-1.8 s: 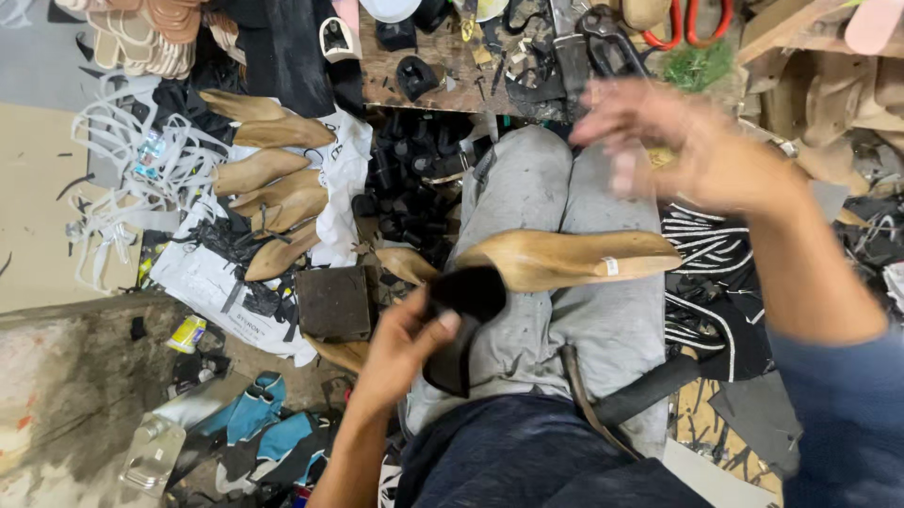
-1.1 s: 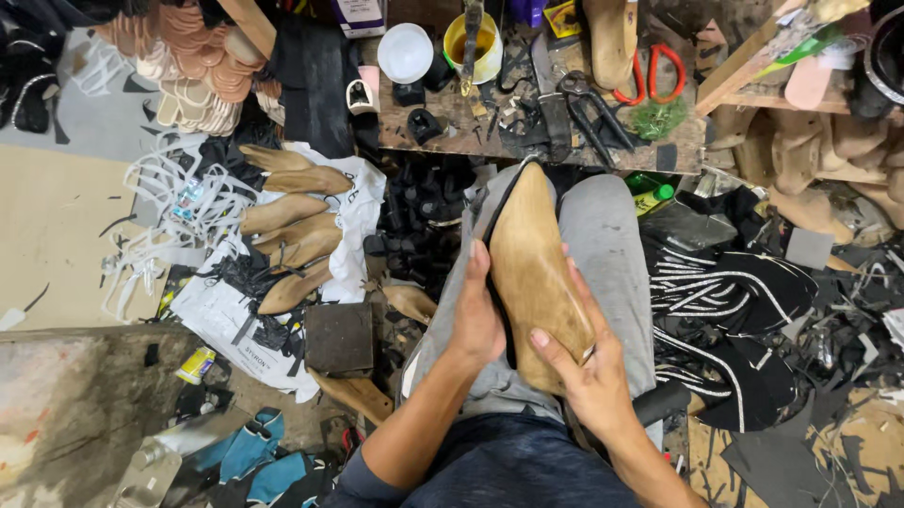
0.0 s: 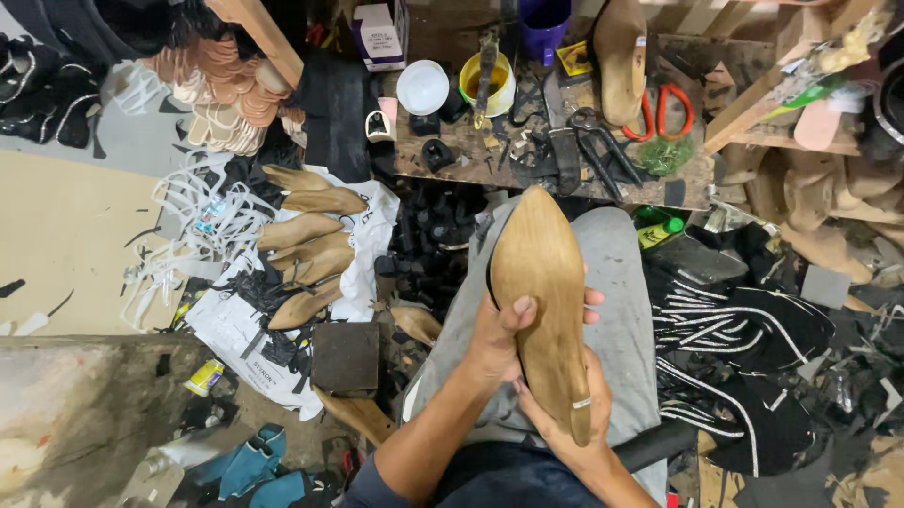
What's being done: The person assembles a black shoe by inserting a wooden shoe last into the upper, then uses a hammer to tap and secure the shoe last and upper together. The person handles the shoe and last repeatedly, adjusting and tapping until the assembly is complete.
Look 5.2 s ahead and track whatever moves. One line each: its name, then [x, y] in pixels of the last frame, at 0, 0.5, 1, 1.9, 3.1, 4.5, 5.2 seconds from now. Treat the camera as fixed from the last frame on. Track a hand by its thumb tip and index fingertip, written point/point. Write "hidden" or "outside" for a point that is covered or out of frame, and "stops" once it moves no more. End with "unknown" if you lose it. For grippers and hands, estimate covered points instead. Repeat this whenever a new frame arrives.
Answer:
wooden shoe last with white label: [544, 303] [533, 297] [497, 265] [561, 306] [543, 269] [583, 214] [567, 202]
black insole: [490, 275] [478, 269] [492, 265] [518, 257] hidden [577, 230] [560, 224]
left hand: [530, 304]/[572, 264] [514, 288]/[562, 261] [456, 222]/[512, 216] [550, 299]/[592, 251] [528, 269]/[575, 264] [506, 185]/[510, 151] [522, 247]/[519, 195]
right hand: [519, 383]/[562, 339] [512, 384]/[552, 339] [531, 372]/[543, 306] [581, 431]/[566, 343] [568, 380]/[554, 337] [612, 284]/[566, 236] [629, 210]/[610, 186]

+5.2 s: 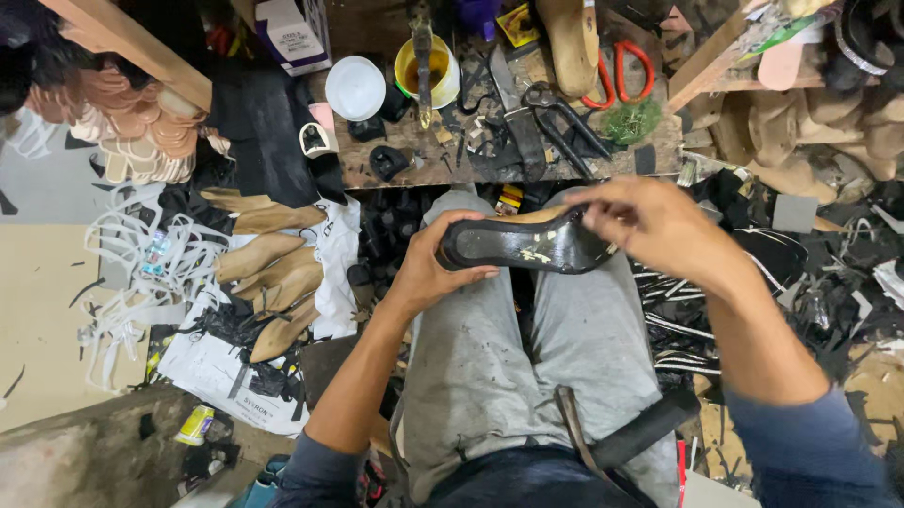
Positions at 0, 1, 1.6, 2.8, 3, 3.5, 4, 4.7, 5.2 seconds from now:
wooden shoe last with white label: [534, 217] [556, 210] [552, 213] [548, 222] [548, 222] [544, 224] [543, 221] [542, 217] [535, 210]
black insole: [531, 244] [562, 234] [558, 237] [555, 244] [555, 245] [553, 245] [550, 244] [551, 239] [542, 234]
left hand: [494, 276]/[481, 219] [514, 266]/[500, 209] [510, 269]/[497, 212] [508, 277]/[495, 218] [509, 278]/[495, 219] [507, 278]/[494, 220] [506, 276]/[495, 220] [505, 272]/[494, 216] [498, 267]/[488, 211]
right hand: [602, 220]/[578, 195] [650, 118]/[650, 107] [649, 101]/[652, 104] [659, 113]/[656, 102] [663, 110]/[652, 100] [651, 100]/[652, 96] [650, 96]/[648, 85] [664, 103]/[664, 98] [655, 106]/[660, 86]

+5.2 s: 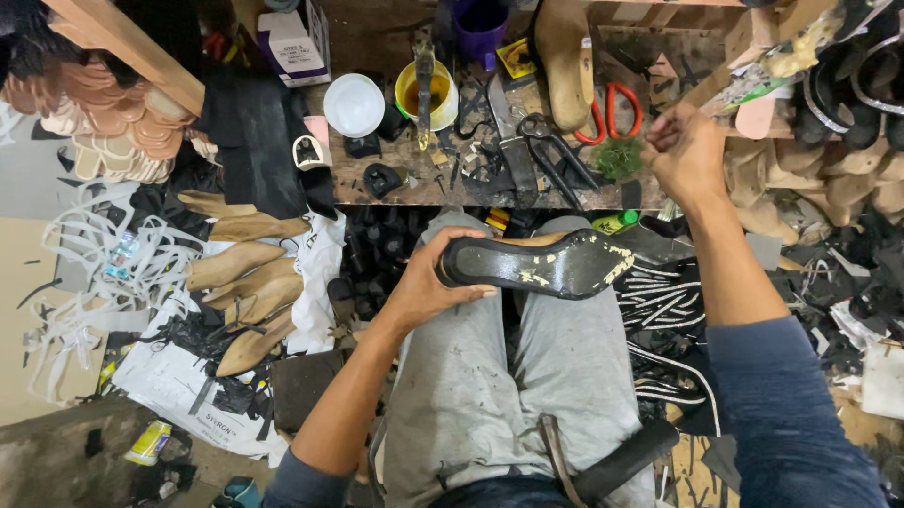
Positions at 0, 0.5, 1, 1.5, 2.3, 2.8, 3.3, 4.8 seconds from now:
wooden shoe last with white label: [531, 241] [529, 240] [528, 238] [530, 233] [514, 225] [523, 247] [519, 274] [548, 270]
black insole: [537, 265] [535, 265] [531, 263] [533, 257] [513, 249] [527, 270] [514, 287] [552, 294]
cobbler's hammer with black handle: [612, 468] [612, 468] [612, 468] [612, 468] [612, 468] [612, 468] [612, 468] [589, 478]
left hand: [491, 296]/[483, 239] [489, 294]/[481, 237] [489, 292]/[479, 236] [487, 288]/[477, 232] [475, 279]/[465, 223] [484, 300]/[475, 242] [490, 319]/[478, 261] [505, 320]/[496, 262]
right hand: [645, 148]/[651, 129] [648, 152]/[645, 138] [648, 148]/[645, 132] [608, 99]/[613, 84] [490, 96]/[499, 64] [500, 176]/[484, 158] [486, 272]/[480, 244] [627, 501]/[609, 460]

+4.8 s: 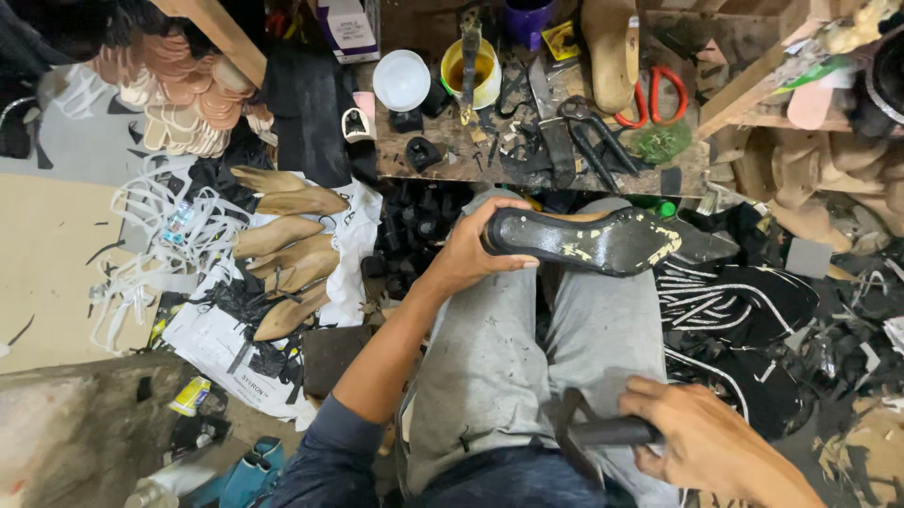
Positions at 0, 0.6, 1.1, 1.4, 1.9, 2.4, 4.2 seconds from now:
wooden shoe last with white label: [579, 217] [585, 211] [583, 205] [588, 216] [612, 234] [681, 293] hidden
black insole: [582, 241] [590, 235] [587, 223] [591, 232] [637, 246] [762, 182] hidden
cobbler's hammer with black handle: [607, 433] [740, 340] [585, 263] [579, 260] [626, 434] stops
left hand: [533, 266]/[528, 209] [537, 262]/[531, 206] [529, 255]/[525, 201] [533, 265]/[528, 209] [607, 289]/[647, 221] [673, 319]/[662, 232] [483, 289]/[489, 262]
right hand: [645, 452]/[630, 412] [631, 301]/[632, 286] [566, 276]/[569, 276] [566, 295]/[571, 279] [674, 424]/[679, 398] [622, 380]/[722, 369] unknown

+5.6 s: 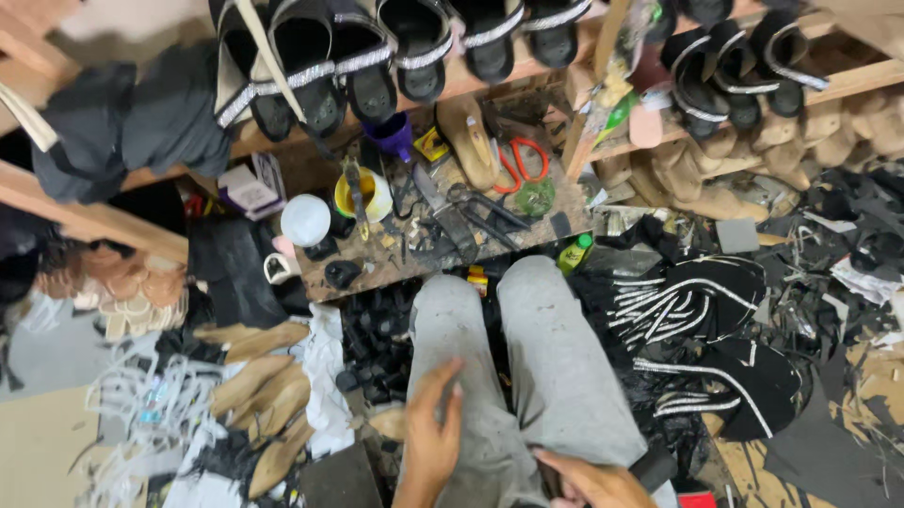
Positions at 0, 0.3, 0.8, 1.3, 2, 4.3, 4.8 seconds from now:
wooden shoe last with black insole attached: [470, 141] [470, 141] [464, 132] [486, 165] [474, 361] hidden hidden
left hand: [459, 388]/[456, 356] [469, 371]/[443, 333] [442, 357]/[418, 321] [431, 360]/[410, 320] [427, 393]/[448, 319] [367, 231]/[354, 173] [388, 393]/[394, 379]
right hand: [550, 495]/[533, 443] [548, 312]/[544, 295] [460, 131]/[465, 129] [513, 169]/[482, 168] [501, 450]/[512, 392] [520, 399]/[507, 383] [519, 398]/[508, 390]

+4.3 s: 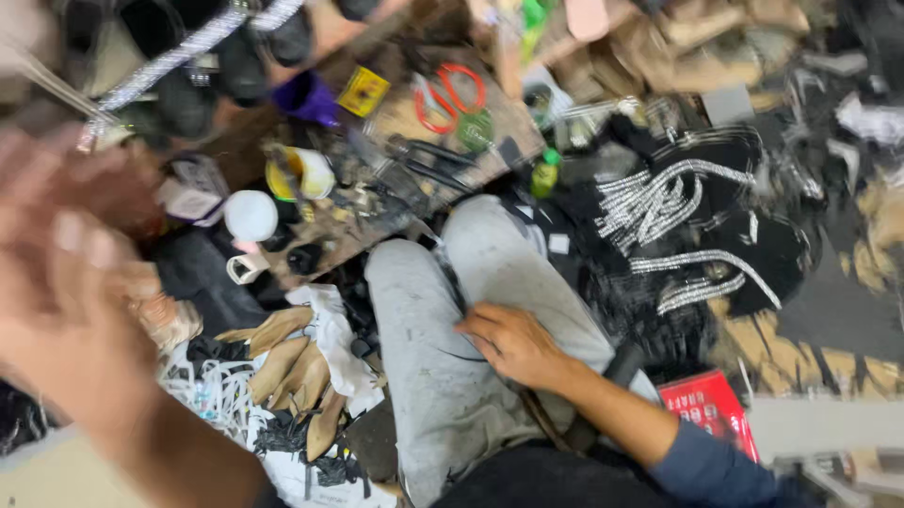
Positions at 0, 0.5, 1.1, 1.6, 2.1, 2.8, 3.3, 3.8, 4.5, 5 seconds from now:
darker wooden shoe last: [391, 482] [391, 482] [391, 482] [391, 482] [382, 483] [391, 486] [392, 486] [320, 396] [413, 316] [434, 303]
left hand: [208, 246]/[169, 192] [374, 357]/[379, 341] [460, 452]/[467, 453] [422, 413]/[424, 409] [408, 450]/[398, 479] [397, 478]/[398, 480] [394, 464]/[405, 476] [385, 426]/[372, 416] [396, 317]/[378, 294] [418, 304]/[408, 278]
right hand: [475, 342]/[459, 330] [476, 340]/[465, 335] [433, 413]/[398, 391] [435, 396]/[409, 372] [428, 395]/[410, 367] [422, 400]/[408, 373] [424, 398]/[407, 374] [371, 453]/[321, 396] [458, 316]/[436, 279] unknown

